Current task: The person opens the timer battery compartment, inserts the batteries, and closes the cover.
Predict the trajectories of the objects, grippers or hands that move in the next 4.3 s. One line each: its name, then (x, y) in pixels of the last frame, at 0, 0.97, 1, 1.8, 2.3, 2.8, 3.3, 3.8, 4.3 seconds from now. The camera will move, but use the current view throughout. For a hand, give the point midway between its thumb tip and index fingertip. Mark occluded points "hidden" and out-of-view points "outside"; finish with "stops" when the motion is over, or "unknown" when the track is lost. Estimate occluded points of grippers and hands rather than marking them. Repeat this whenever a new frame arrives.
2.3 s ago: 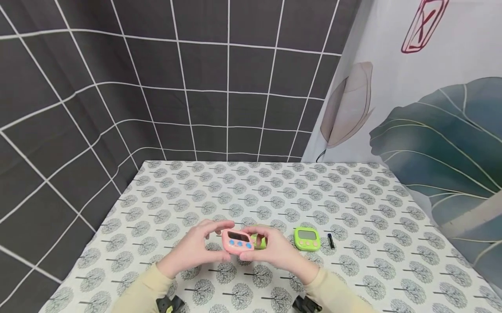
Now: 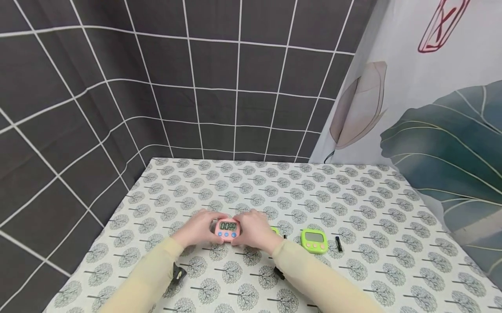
left hand: (228, 230) (224, 230) (224, 230) (230, 223) (250, 229) (265, 237) (267, 239) (267, 239) (269, 234)
right hand: (235, 236) (230, 233) (230, 233) (251, 219) (272, 234) (274, 238) (273, 237) (273, 234) (274, 223)

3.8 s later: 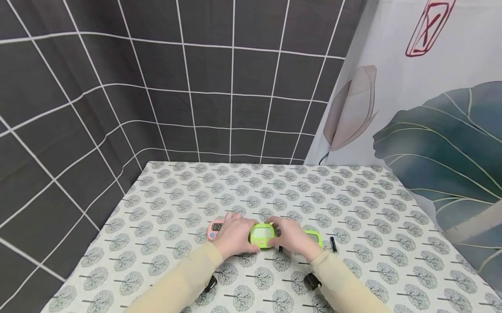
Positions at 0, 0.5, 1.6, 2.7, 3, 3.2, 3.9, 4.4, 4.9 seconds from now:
green digital timer: (262, 236) (264, 233) (266, 228) (265, 227) (265, 230) (264, 230) (260, 228) (258, 226) (257, 226)
left hand: (262, 240) (264, 235) (266, 230) (259, 227) (260, 229) (261, 230) (260, 229) (257, 229) (258, 223)
right hand: (269, 235) (269, 224) (273, 227) (270, 232) (269, 235) (267, 236) (260, 238) stops

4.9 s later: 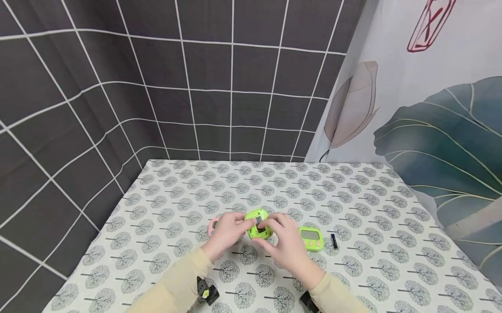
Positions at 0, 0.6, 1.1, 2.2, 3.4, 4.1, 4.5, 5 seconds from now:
green digital timer: (258, 224) (262, 234) (262, 237) (260, 240) (259, 237) (255, 235) stops
green battery cover: hidden (270, 234) (270, 238) (271, 240) (271, 238) (272, 255) (273, 268) (274, 270)
left hand: (259, 221) (263, 228) (264, 233) (262, 234) (261, 232) (256, 229) stops
right hand: (259, 236) (268, 226) (270, 238) (270, 242) (272, 233) (274, 248) (274, 263) (274, 263)

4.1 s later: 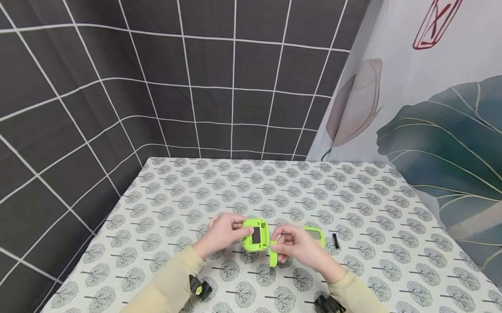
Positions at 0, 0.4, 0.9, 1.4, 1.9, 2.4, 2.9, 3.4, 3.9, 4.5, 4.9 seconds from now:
green battery cover: (273, 255) (274, 268) stops
black battery: hidden (282, 236) (282, 236) (282, 236) (282, 236) (282, 236) (282, 238) (279, 235) (274, 235) (272, 238) (268, 243)
right hand: (275, 248) (275, 263) (275, 263) (275, 260) (279, 242) (283, 241) (283, 243) (280, 239) (276, 238) (274, 241) (269, 246)

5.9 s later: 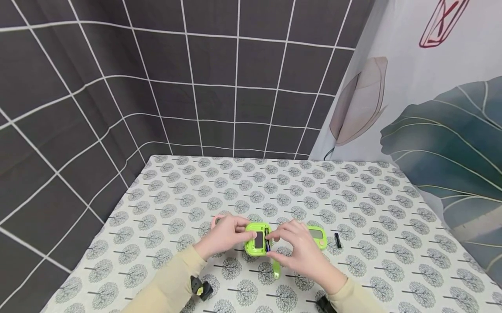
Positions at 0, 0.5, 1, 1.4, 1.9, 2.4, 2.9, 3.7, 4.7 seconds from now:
left hand: (261, 234) (261, 237) (261, 241) (263, 243) (265, 244) (263, 240) (261, 235) stops
right hand: (270, 248) (270, 239) (269, 244) (269, 248) (269, 246) (271, 247) (275, 265) stops

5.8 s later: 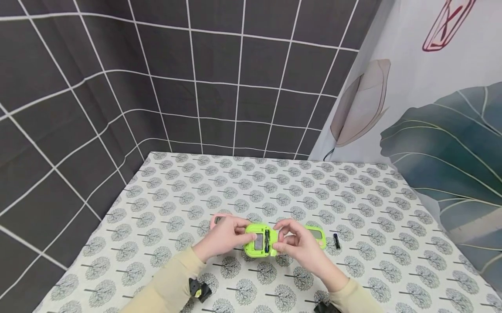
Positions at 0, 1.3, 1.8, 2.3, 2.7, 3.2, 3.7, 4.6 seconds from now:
green digital timer: (258, 240) (262, 245) (263, 245) (263, 245) (263, 243) (267, 241) stops
left hand: (260, 236) (264, 242) (266, 244) (267, 244) (266, 240) (263, 232) (268, 237) (271, 241)
right hand: (278, 240) (274, 246) (275, 247) (275, 246) (275, 243) (275, 245) (275, 249) (272, 252)

